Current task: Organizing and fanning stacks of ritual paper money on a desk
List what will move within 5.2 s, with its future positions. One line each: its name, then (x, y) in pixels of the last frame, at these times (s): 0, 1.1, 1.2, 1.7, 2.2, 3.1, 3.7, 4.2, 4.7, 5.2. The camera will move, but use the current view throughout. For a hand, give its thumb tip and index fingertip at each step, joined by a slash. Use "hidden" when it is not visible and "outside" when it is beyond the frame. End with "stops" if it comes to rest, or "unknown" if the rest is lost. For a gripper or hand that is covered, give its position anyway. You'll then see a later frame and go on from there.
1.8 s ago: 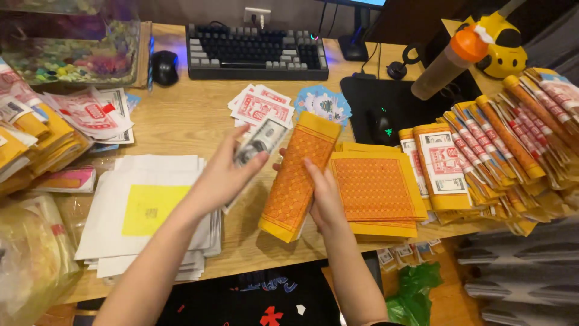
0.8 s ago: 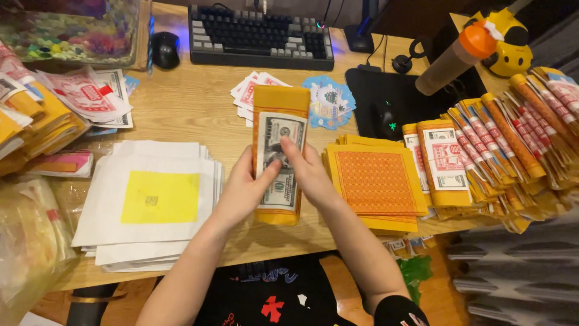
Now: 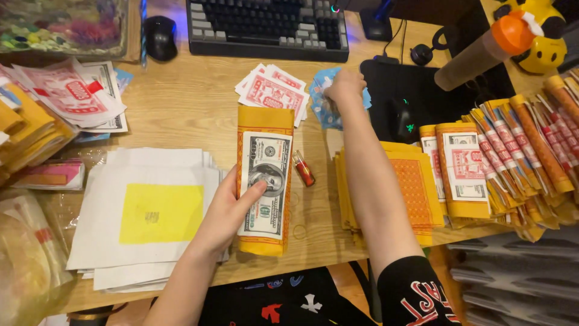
folded orange patterned joss paper: (265, 179) (266, 182) (265, 181) (264, 181) (252, 165) (211, 157) (213, 159) (218, 166) (252, 186) (246, 180)
single imitation $100 bill: (265, 185) (265, 184) (265, 184) (263, 184) (253, 171) (214, 165) (214, 165) (219, 170) (253, 184) (250, 185)
blue ritual banknote: hidden hidden hidden (330, 92) (340, 81) (211, 116) (218, 116) (226, 122) hidden hidden
red and white ritual banknote: (274, 94) (274, 94) (274, 94) (274, 94) (274, 94) (274, 94) (264, 84) (293, 85) (287, 197) (271, 182)
left hand: (262, 181)/(261, 160) (265, 182)/(268, 164) (265, 181)/(268, 165) (263, 181)/(267, 168) (251, 173)/(253, 159) (212, 166)/(211, 149) (214, 168)/(215, 150) (216, 168)/(215, 154) (249, 178)/(250, 159) (237, 178)/(235, 161)
right hand: (322, 93)/(339, 83) (329, 108)/(341, 86) (320, 98)/(336, 88) (328, 110)/(340, 96) (351, 81)/(350, 93) (275, 109)/(273, 91) (281, 102)/(271, 69) (287, 103)/(291, 89) (293, 187)/(270, 164) (290, 171)/(283, 141)

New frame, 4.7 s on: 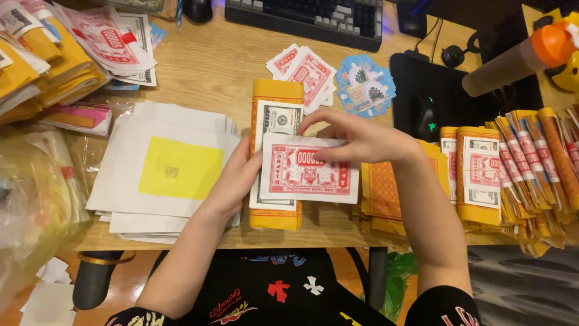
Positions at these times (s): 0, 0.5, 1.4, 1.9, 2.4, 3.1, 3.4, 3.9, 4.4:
folded orange patterned joss paper: (276, 154) (272, 147) (295, 159) (273, 159) (298, 184) (297, 171) (300, 167) (303, 145) (343, 182)
single imitation $100 bill: (277, 152) (275, 152) (294, 171) (273, 170) (296, 194) (295, 182) (300, 179) (301, 154) hidden
blue ritual banknote: hidden hidden hidden hidden hidden hidden hidden (326, 148) (328, 162)
red and white ritual banknote: (310, 168) (304, 149) (321, 193) (300, 191) (325, 216) (326, 213) (332, 209) hidden hidden
thin rubber band: hidden hidden hidden (299, 192) (325, 178) (336, 186) (335, 173) (319, 172) hidden
left hand: (275, 145)/(277, 128) (265, 142)/(263, 126) (287, 172)/(288, 140) (263, 161)/(268, 137) (290, 182)/(301, 159) (288, 173)/(294, 151) (290, 174)/(291, 154) (324, 179)/(315, 173) (240, 197)/(275, 177)
right hand: (318, 159)/(298, 133) (319, 142)/(318, 109) (305, 177)/(314, 158) (298, 196)/(297, 191) (312, 176)/(311, 170) (352, 177)/(351, 150) (339, 177)/(358, 136) (320, 167)/(324, 165) (347, 198)/(360, 186)

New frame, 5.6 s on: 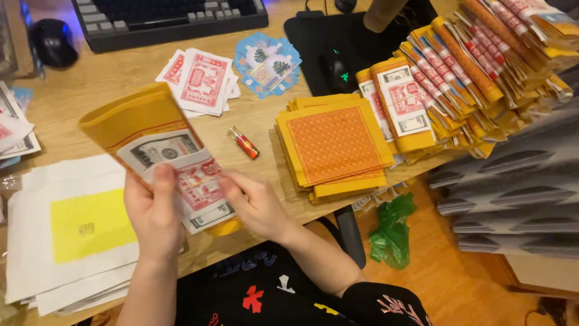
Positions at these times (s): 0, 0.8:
folded orange patterned joss paper: (167, 158) (221, 152)
single imitation $100 bill: (178, 180) (238, 170)
red and white ritual banknote: (197, 182) (257, 172)
left hand: (160, 166)/(149, 140) (234, 178)/(224, 159)
right hand: (222, 182)/(210, 182) (268, 194)/(276, 134)

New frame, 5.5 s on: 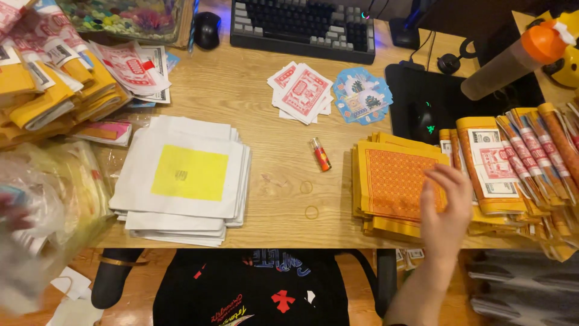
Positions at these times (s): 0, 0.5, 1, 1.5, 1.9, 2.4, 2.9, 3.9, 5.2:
red lighter: (320, 155) (320, 155) (320, 155) (320, 155) (320, 155) (320, 155) (320, 155) (272, 192) hidden
thick stack of imitation $100 bills: hidden (305, 160) (313, 164) (295, 161) (311, 167) (315, 194) (231, 158) (264, 186) (244, 190)
second stack of imitation $100 bills: hidden (312, 170) (311, 185) (289, 202) (298, 211) (286, 221) (304, 201) (290, 232) (290, 232)
left hand: (13, 147)/(70, 188) (305, 175)/(301, 150) (308, 180)/(312, 162) (284, 170)/(288, 140) (305, 185)/(305, 148) (307, 184)/(316, 164) (229, 150)/(228, 138) (262, 165)/(287, 153) (212, 157)/(258, 137)
right hand: (426, 183)/(424, 173) (290, 212)/(311, 166) (298, 210)/(324, 155) (287, 250)/(304, 169) (320, 197)/(315, 186) (316, 190)/(305, 178) (303, 207)/(303, 188) (277, 196)/(269, 183) (255, 206)/(252, 203)

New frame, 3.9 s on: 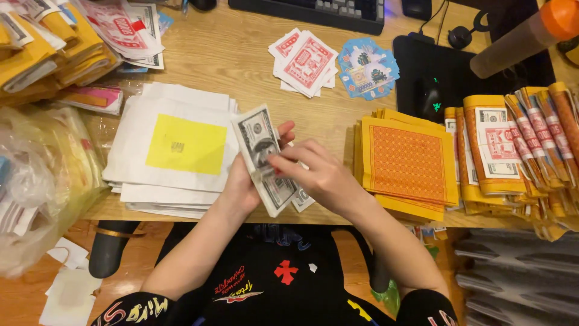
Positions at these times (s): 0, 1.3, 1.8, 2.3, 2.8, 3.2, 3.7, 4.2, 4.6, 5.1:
red lighter: (274, 167) hidden hidden (278, 170) (262, 175) hidden hidden hidden hidden hidden
thick stack of imitation $100 bills: (265, 160) (245, 164) (258, 170) (260, 157) (260, 159) (262, 157) (258, 156) (275, 159) (268, 147) (266, 147)
left hand: (262, 139)/(289, 128) (211, 128)/(260, 108) (228, 139)/(253, 103) (234, 134)/(254, 96) (237, 130)/(256, 108) (243, 131)/(262, 115) (223, 120)/(278, 107) (277, 147)/(297, 125) (281, 134)/(283, 124) (292, 144)/(289, 130)
right hand: (279, 171)/(271, 158) (256, 181)/(253, 177) (263, 187)/(263, 184) (273, 183)/(271, 166) (262, 182)/(265, 170) (264, 184)/(258, 171) (264, 172)/(266, 164) (284, 168)/(277, 164) (270, 166)/(267, 163) (272, 167)/(272, 161)

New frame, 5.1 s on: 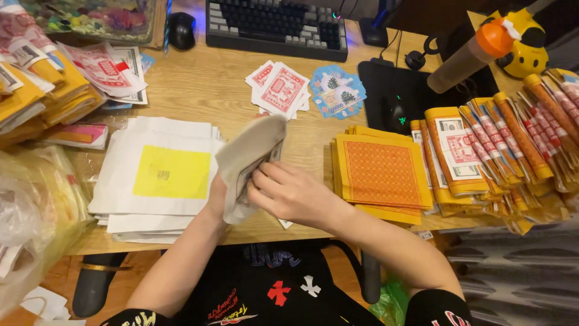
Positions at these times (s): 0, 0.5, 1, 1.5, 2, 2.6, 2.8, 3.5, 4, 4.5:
thick stack of imitation $100 bills: (249, 168) (260, 166) (255, 157) (249, 162) (247, 170) (257, 159) (251, 162) (251, 163) (259, 165) (258, 169)
left hand: (274, 163)/(270, 150) (243, 149)/(256, 117) (244, 138)/(264, 115) (205, 146)/(264, 153) (230, 145)/(269, 132) (232, 146)/(250, 112) (222, 153)/(248, 109) (213, 140)/(263, 122) (224, 125)/(280, 113) (214, 141)/(258, 131)
right hand: (255, 185)/(255, 179) (259, 186)/(262, 177) (255, 180)/(253, 178) (262, 186)/(263, 172) (256, 188)/(257, 178) (257, 179)/(260, 183) (257, 173)/(256, 166) (254, 178)/(256, 169) (269, 181)/(266, 181) (270, 195)/(272, 194)

